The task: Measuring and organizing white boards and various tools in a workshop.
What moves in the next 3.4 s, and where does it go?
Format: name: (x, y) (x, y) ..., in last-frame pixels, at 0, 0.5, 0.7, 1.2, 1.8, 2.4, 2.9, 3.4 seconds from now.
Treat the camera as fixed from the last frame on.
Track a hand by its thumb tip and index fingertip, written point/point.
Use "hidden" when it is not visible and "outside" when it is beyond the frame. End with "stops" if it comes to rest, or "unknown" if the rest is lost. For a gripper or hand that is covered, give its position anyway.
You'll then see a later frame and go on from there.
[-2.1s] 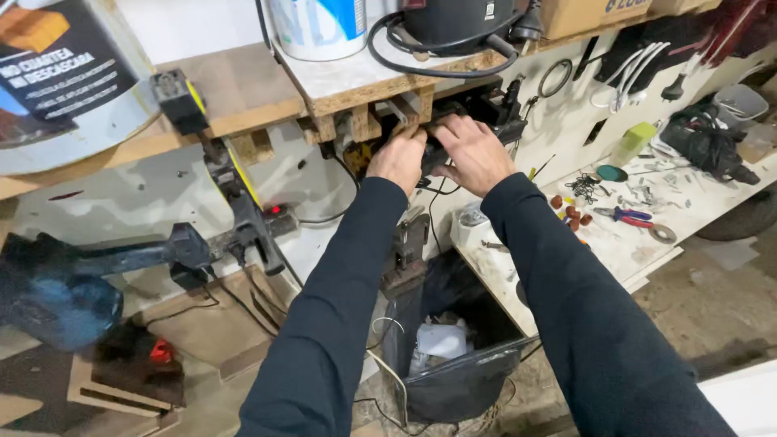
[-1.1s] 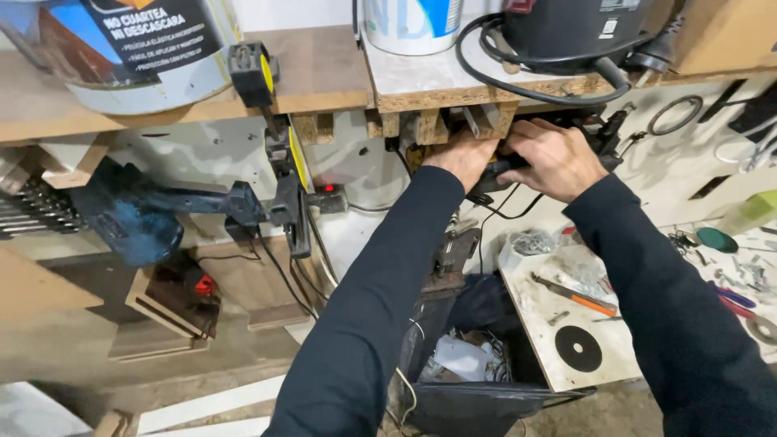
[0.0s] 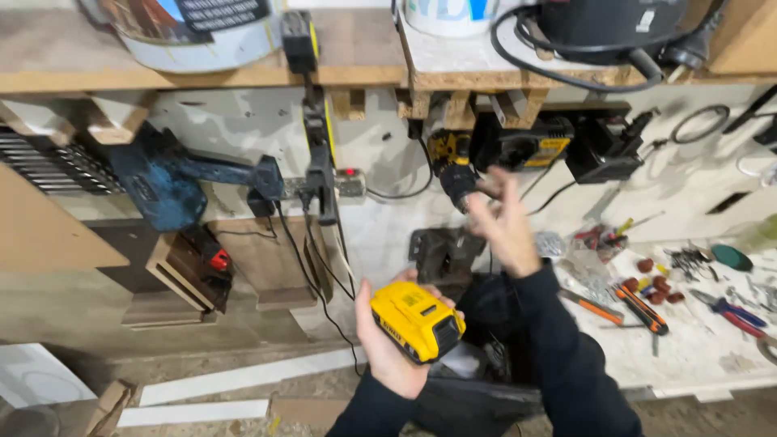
yellow and black drill battery: (415, 320) (400, 322) (398, 315) (361, 299) (365, 345) (349, 377) (349, 357) (347, 379)
yellow and black cordless drill: (453, 160) (482, 163) (523, 217) (545, 380) (505, 387) (483, 390) (464, 323) (463, 334)
left hand: (362, 283)/(414, 275) (364, 287)/(403, 273) (362, 276)/(402, 257) (361, 264)/(389, 237) (387, 291)/(414, 275) (333, 406)/(379, 275) (321, 361)/(367, 301) (293, 369)/(330, 334)
right hand: (472, 198)/(491, 171) (468, 180)/(504, 157) (514, 268)/(558, 248) (577, 430)/(594, 393) outside outside/(526, 409) (461, 340)/(471, 278) (444, 332)/(441, 310)

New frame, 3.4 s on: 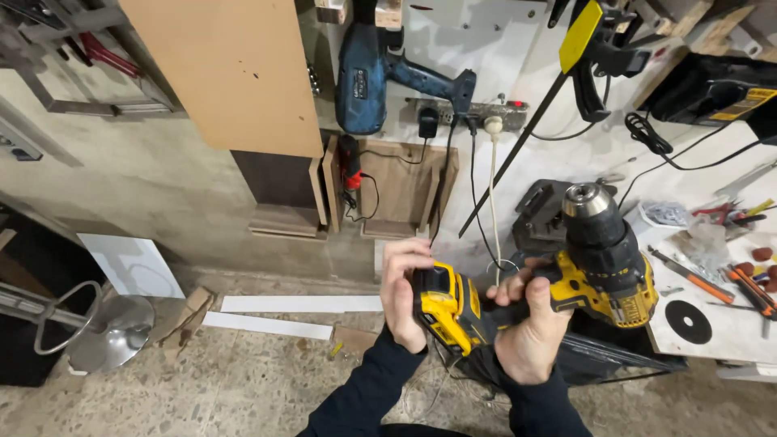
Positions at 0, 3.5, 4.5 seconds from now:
yellow and black drill battery: (439, 308) hidden (422, 317)
yellow and black cordless drill: (571, 279) hidden (460, 264)
left hand: (403, 283)/(430, 265) (365, 160)/(368, 163) (400, 226)/(413, 249)

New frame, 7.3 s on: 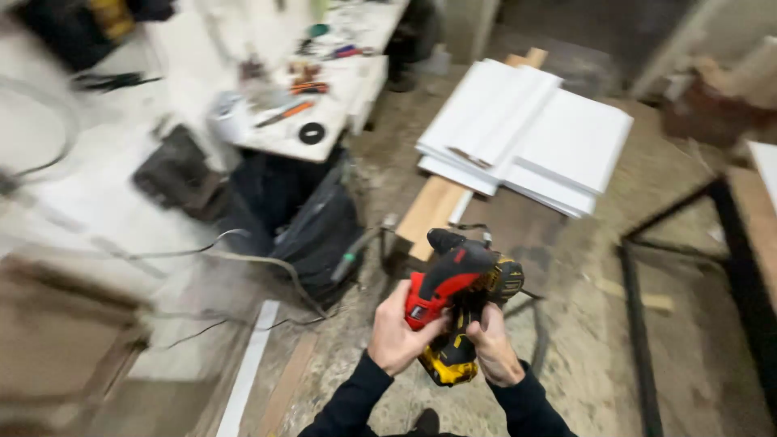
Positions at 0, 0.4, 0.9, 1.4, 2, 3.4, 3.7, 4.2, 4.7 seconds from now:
yellow and black drill battery: (447, 365) outside outside outside hidden outside stops
yellow and black cordless drill: (492, 282) outside outside outside hidden hidden hidden hidden hidden
red and black electric screwdriver: (447, 282) (658, 383) outside outside outside outside outside outside outside
left hand: (447, 320)/(430, 290) (647, 429)/(656, 399) outside outside outside outside outside outside outside
right hand: (477, 327)/(456, 289) outside outside outside outside outside outside outside outside

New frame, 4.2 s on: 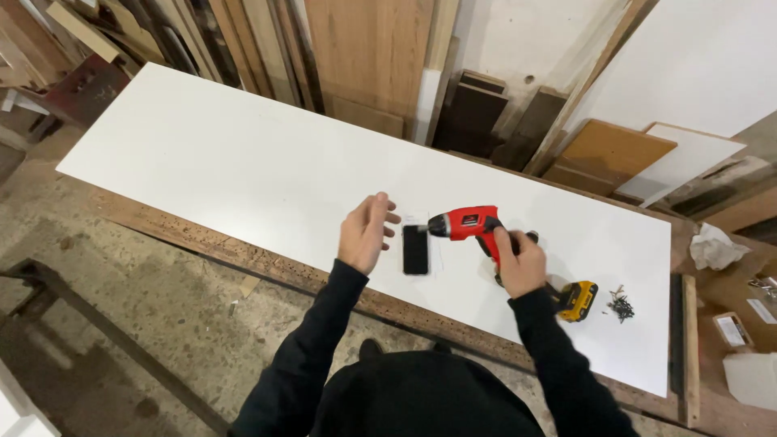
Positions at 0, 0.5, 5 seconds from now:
red and black electric screwdriver: (476, 227) (482, 265) (431, 225)
left hand: (382, 199)/(396, 215) (372, 324)/(371, 327) (732, 383)/(727, 377)
right hand: (495, 234)/(493, 247) (451, 290)/(485, 277) outside

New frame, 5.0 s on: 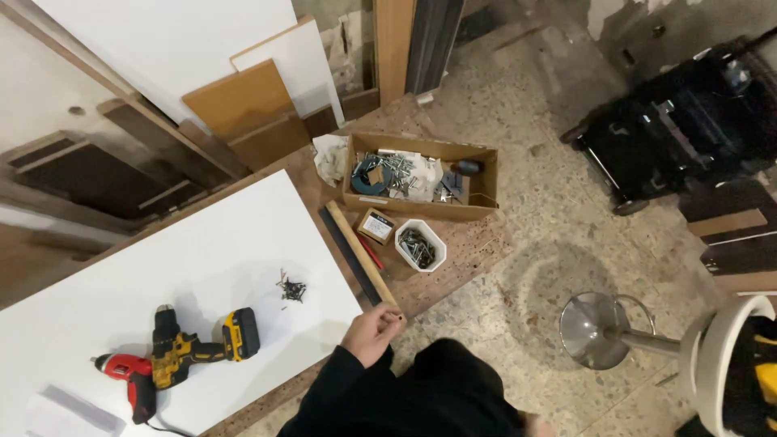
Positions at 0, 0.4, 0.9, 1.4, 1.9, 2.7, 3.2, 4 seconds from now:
yellow and black tool bag: (755, 376) (755, 376) (755, 376) (755, 376) outside outside stops
crumpled white cloth: hidden hidden hidden hidden (740, 332) outside outside outside
yellow tape measure: hidden hidden hidden hidden hidden (738, 331) (718, 334) (686, 339)
left hand: (397, 327)/(397, 317) (416, 303)/(412, 297) (474, 281)/(475, 277) (686, 340)/(715, 326) (685, 347)/(687, 346) (693, 349)/(696, 342) (672, 340)/(677, 337) (680, 353)/(679, 336)
right hand: (524, 417)/(521, 404) (571, 322)/(569, 322) (578, 347)/(584, 342) outside outside (637, 365)/(634, 358) (678, 369)/(722, 388) outside

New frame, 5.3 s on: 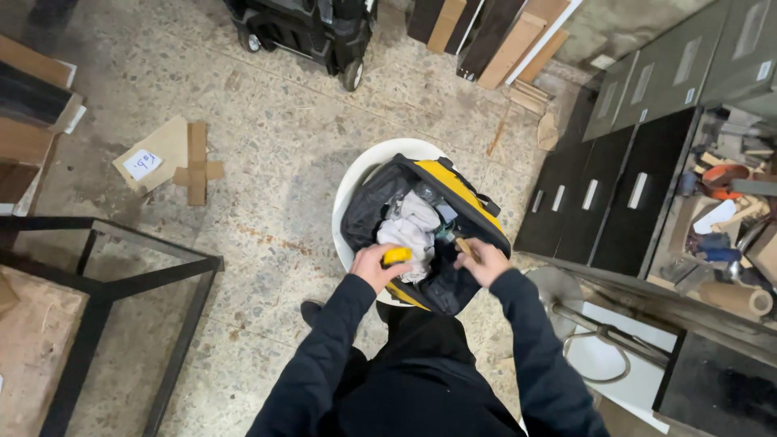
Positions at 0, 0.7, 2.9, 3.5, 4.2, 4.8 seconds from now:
yellow tape measure: (396, 256) outside hidden hidden hidden hidden
try square with wooden handle: (466, 249) (165, 418) hidden hidden hidden hidden
left hand: (409, 267)/(401, 251) outside outside outside outside outside
right hand: (462, 259)/(458, 249) (151, 389)/(159, 378) outside outside outside outside

